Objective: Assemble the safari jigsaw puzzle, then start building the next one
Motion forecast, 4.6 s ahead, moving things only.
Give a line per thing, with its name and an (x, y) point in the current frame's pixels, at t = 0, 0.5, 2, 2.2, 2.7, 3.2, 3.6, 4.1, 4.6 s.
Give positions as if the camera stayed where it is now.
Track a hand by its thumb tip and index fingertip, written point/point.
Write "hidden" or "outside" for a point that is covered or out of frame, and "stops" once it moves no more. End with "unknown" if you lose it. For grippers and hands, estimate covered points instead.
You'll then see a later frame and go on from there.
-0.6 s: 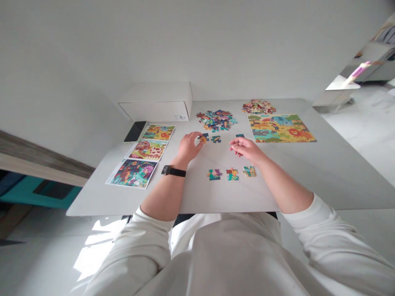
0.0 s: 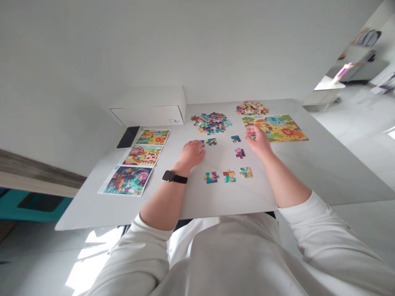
teal and white puzzle piece: hidden hidden hidden hidden hidden (210, 128) (221, 151) (220, 152) (227, 155)
left hand: (203, 150)/(205, 146) (213, 153)/(214, 144) (205, 149)/(205, 143) (205, 149)/(205, 144) (205, 150)/(205, 144) (204, 143)/(204, 141) (219, 147)/(216, 148) (220, 149)/(216, 150) (219, 154)/(218, 153)
right hand: (244, 136)/(243, 131) (235, 144)/(234, 142) (215, 127)/(212, 122) (202, 128)/(203, 121) (197, 128)/(197, 120) (216, 135)/(207, 123) (228, 157)/(216, 145) (227, 159)/(220, 150) (231, 160)/(225, 153)

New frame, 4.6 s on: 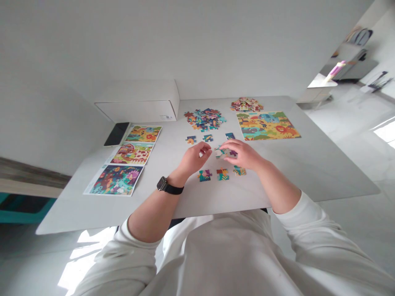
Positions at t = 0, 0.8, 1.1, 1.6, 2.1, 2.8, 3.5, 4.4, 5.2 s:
teal and white puzzle piece: (220, 153) (225, 156) (225, 159) (227, 154) (224, 157) (223, 164) (231, 170) stops
teal and purple puzzle piece: (205, 175) (204, 178) (196, 180) (193, 178) (190, 177) stops
orange and teal puzzle piece: (223, 174) (223, 174) (223, 174) (219, 174) (208, 176) stops
left hand: (213, 152)/(211, 151) (211, 179)/(213, 171) (202, 181)/(206, 171) (221, 176)/(222, 169) (211, 168)/(211, 161) (223, 169)/(225, 163) (228, 176)/(230, 172) (228, 175)/(232, 173) (201, 147)/(204, 146)
right hand: (225, 158)/(218, 151) (229, 162)/(224, 155) (230, 165)/(225, 159) (231, 160)/(226, 154) (227, 163)/(223, 157) (234, 163)/(231, 156) (240, 167)/(239, 165) (240, 167)/(239, 165) (231, 173)/(231, 168)

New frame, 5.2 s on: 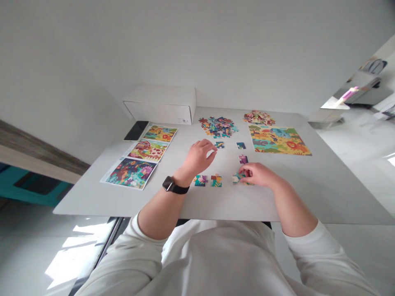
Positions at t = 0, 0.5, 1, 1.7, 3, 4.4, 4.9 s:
left hand: (215, 152)/(217, 151) (204, 145)/(207, 145) (196, 141)/(199, 141) (198, 144)/(200, 144) (204, 151)/(207, 150) stops
right hand: (240, 182)/(239, 176) (241, 179)/(241, 174) (248, 143)/(247, 143) unknown

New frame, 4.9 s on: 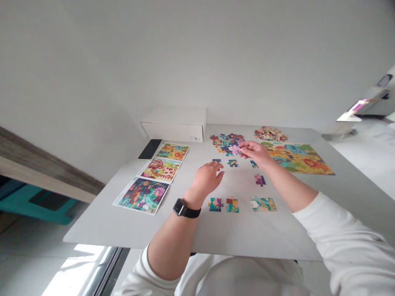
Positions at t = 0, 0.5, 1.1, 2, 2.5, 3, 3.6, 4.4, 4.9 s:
pink and purple puzzle piece: (236, 150) (246, 168) (241, 172) (276, 159) (270, 166) (267, 169) (258, 172) stops
left hand: (222, 172)/(224, 169) (242, 176)/(239, 179) (240, 174)/(235, 177) (244, 181)/(242, 179) (243, 186)/(244, 185) (243, 188)/(244, 187) (243, 189)/(244, 188) stops
right hand: (238, 149)/(239, 148) (252, 173)/(251, 169) (249, 178)/(248, 170) (278, 166)/(278, 158) (271, 171)/(270, 165) (269, 174)/(267, 167) (261, 173)/(257, 170) stops

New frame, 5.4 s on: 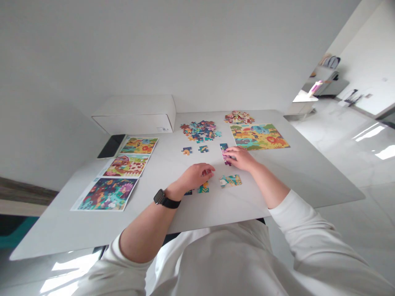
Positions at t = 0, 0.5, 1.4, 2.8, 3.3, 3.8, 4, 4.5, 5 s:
left hand: (212, 174)/(215, 173) (212, 174)/(215, 173) (212, 174)/(215, 172) (206, 185)/(206, 178) (202, 192)/(202, 183) (203, 191)/(204, 183) (205, 191)/(205, 183) (208, 178)/(207, 173) (209, 179)/(209, 173)
right hand: (226, 159)/(222, 156) (226, 159)/(222, 157) (226, 159)/(222, 156) (231, 155)/(226, 153) (231, 154)/(227, 152) (231, 149)/(226, 147) (228, 142)/(223, 141) (212, 138)/(212, 134) (214, 136)/(214, 131)

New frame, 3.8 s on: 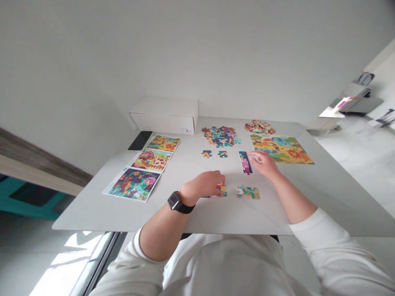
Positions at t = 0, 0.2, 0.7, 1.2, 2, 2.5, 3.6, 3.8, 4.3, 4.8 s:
light blue puzzle piece: hidden hidden hidden hidden hidden hidden (214, 131) (214, 130) (226, 133) (230, 168)
left hand: (220, 195)/(221, 187) (221, 195)/(222, 187) (226, 183)/(225, 178) (227, 184)/(227, 178) (228, 185)/(228, 180) (229, 187)/(228, 182) (230, 188)/(228, 184) (230, 188)/(229, 184) (220, 172)/(220, 173) (221, 159)/(219, 163)
right hand: (251, 157)/(246, 155) (249, 150)/(244, 148) (231, 144)/(231, 140) (233, 142)/(233, 137) (232, 136)/(231, 134) (222, 138)/(222, 133) (216, 138)/(217, 134) (218, 134)/(217, 132) (225, 132)/(229, 131) (230, 162)/(233, 162)

